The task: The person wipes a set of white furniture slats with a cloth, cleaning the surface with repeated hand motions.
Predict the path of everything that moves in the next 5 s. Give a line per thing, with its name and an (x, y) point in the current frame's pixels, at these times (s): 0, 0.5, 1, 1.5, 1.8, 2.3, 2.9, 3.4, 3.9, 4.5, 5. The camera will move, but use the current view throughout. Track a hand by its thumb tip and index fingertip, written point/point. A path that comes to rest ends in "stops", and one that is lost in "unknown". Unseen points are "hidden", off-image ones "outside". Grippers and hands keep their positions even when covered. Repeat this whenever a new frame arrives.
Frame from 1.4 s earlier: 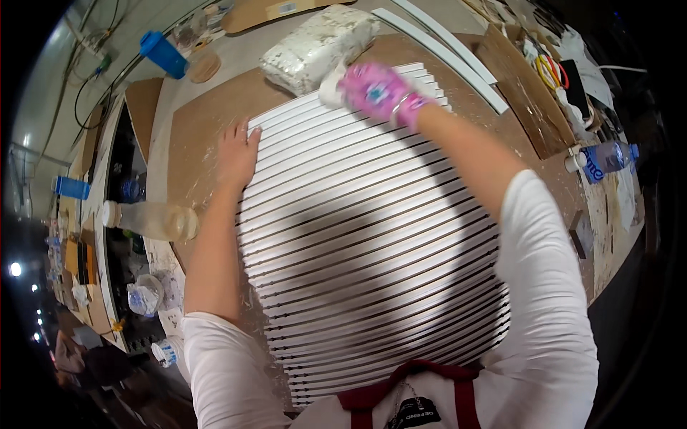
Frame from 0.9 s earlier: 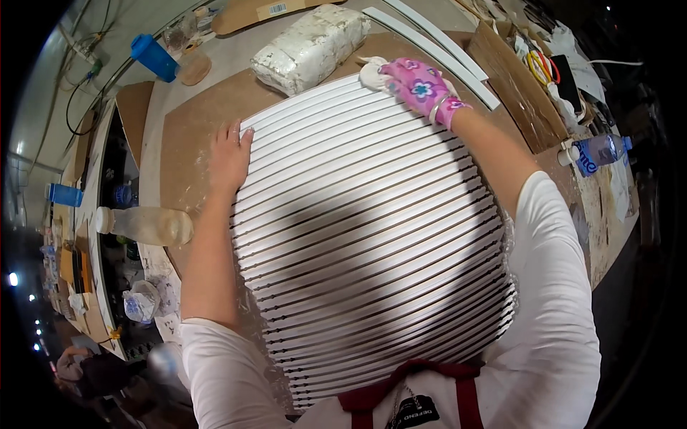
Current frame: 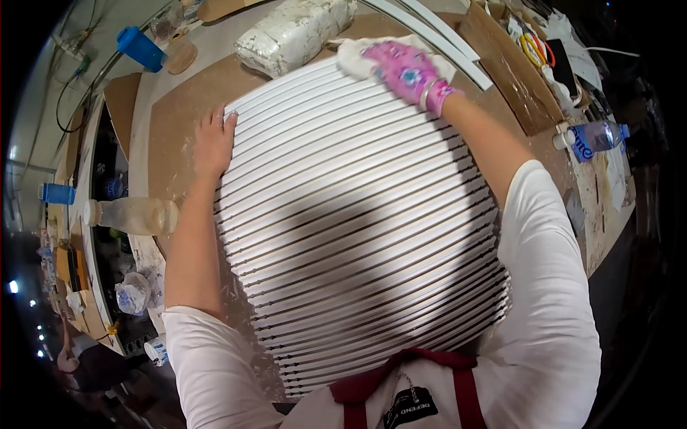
white cloth: (378, 59) (397, 63) (483, 90) (503, 368) (412, 383) (384, 357) (397, 335) (547, 214) stops
set of white slats: (352, 209) (352, 209) (352, 209) (352, 209) (352, 209) (352, 209) (352, 209) (352, 209) (341, 172) (345, 176) (337, 175)
left hand: (232, 116)/(221, 106) (234, 114)/(223, 105) (247, 107)/(235, 96) (262, 95)/(248, 90) (299, 105)/(291, 87) (279, 116)/(266, 100) (183, 279)/(182, 256) (239, 299)/(236, 268) (215, 271)/(230, 245) (183, 260)/(192, 232) (194, 157)/(220, 146)
right hand: (382, 60)/(377, 49) (405, 78)/(397, 65) (497, 103)/(495, 95) (508, 373)/(502, 361) (414, 382)/(406, 368) (388, 336)/(380, 345) (413, 335)/(399, 316) (513, 227)/(527, 193) (473, 221)/(473, 192) (512, 151)/(500, 138) (410, 85)/(414, 72)

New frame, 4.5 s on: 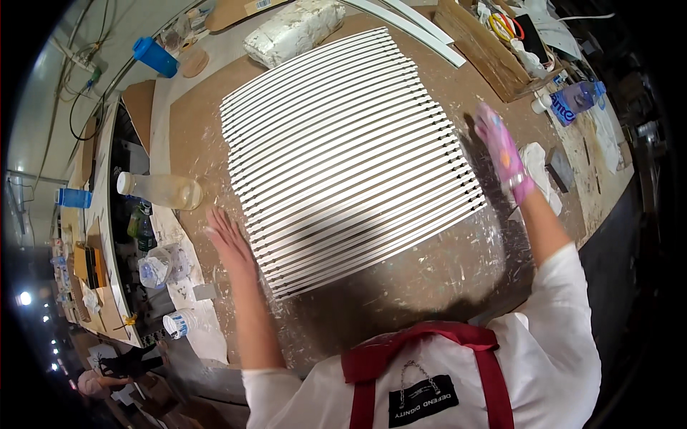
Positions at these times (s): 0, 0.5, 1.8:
left hand: (203, 230)/(210, 209) (212, 142)/(233, 134) (230, 303)/(207, 284)
right hand: (489, 112)/(479, 105) (393, 68)/(397, 57) (494, 242)/(496, 213)

